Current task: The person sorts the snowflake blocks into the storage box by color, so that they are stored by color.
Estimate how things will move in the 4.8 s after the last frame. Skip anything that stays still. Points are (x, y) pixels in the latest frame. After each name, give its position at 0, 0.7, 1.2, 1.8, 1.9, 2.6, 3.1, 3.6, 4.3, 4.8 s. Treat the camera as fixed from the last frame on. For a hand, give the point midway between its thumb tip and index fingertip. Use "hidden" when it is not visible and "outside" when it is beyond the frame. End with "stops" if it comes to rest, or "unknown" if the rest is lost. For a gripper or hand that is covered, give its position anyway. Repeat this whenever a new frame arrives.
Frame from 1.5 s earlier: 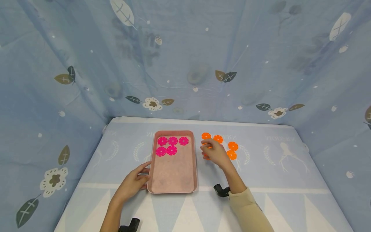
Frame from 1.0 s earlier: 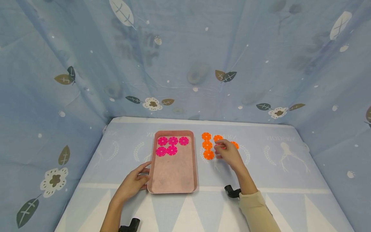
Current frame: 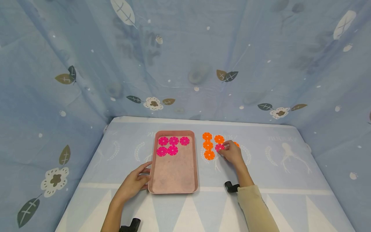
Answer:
pink snowflake block: (220, 148) (221, 148) (220, 149) (216, 143) (213, 142) (190, 138) (184, 147) (184, 150) stops
right hand: (220, 148) (221, 148) (222, 145) (218, 140) (216, 139) (193, 135) (186, 142) (187, 144) (203, 142) (220, 144)

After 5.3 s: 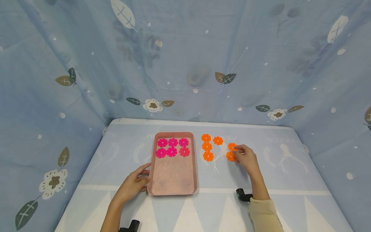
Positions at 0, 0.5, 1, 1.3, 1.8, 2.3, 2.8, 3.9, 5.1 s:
orange snowflake block: (231, 157) (231, 157) (231, 157) (232, 156) (231, 156) (227, 153) (210, 147) (165, 153) (159, 164)
right hand: (232, 150) (235, 155) (233, 158) (233, 158) (233, 156) (229, 152) (213, 145) (168, 151) (163, 160)

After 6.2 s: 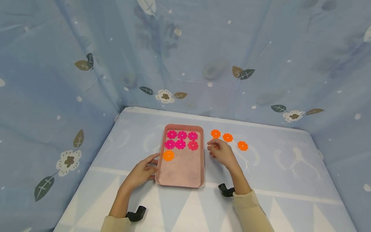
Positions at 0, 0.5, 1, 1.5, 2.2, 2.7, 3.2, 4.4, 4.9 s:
orange snowflake block: (217, 152) (217, 152) (217, 152) (217, 151) (218, 152) (217, 149) (204, 140) (181, 154) (180, 156)
right hand: (206, 146) (219, 148) (218, 152) (218, 153) (220, 149) (221, 146) (206, 138) (181, 150) (182, 152)

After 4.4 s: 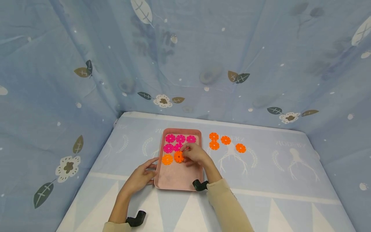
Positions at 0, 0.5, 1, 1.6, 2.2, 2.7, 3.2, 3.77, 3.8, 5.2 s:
orange snowflake block: (241, 148) (241, 148) (241, 148) (241, 148) (241, 148) (241, 148) (241, 147) (240, 148) (240, 148) (211, 139)
right hand: (179, 153) (180, 155) (188, 151) (212, 148) (234, 148) (242, 146) (242, 149) (242, 149) (242, 149) (214, 137)

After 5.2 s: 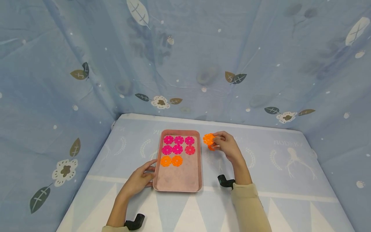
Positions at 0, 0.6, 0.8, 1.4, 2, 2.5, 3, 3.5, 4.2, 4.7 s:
orange snowflake block: (209, 139) (189, 148) (187, 152) (189, 160) stops
right hand: (212, 137) (191, 144) (188, 148) (189, 154) (199, 148) (216, 146) (227, 140) (226, 139) (225, 141) (228, 138)

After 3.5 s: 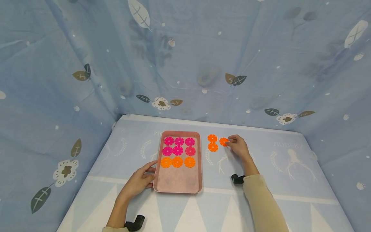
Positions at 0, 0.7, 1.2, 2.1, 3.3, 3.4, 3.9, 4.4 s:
orange snowflake block: (224, 142) (225, 141) (225, 142) (214, 140) (174, 150) (171, 153) (165, 171) (164, 176)
right hand: (226, 141) (225, 142) (228, 139) (218, 138) (175, 146) (172, 150) (165, 166) (165, 169)

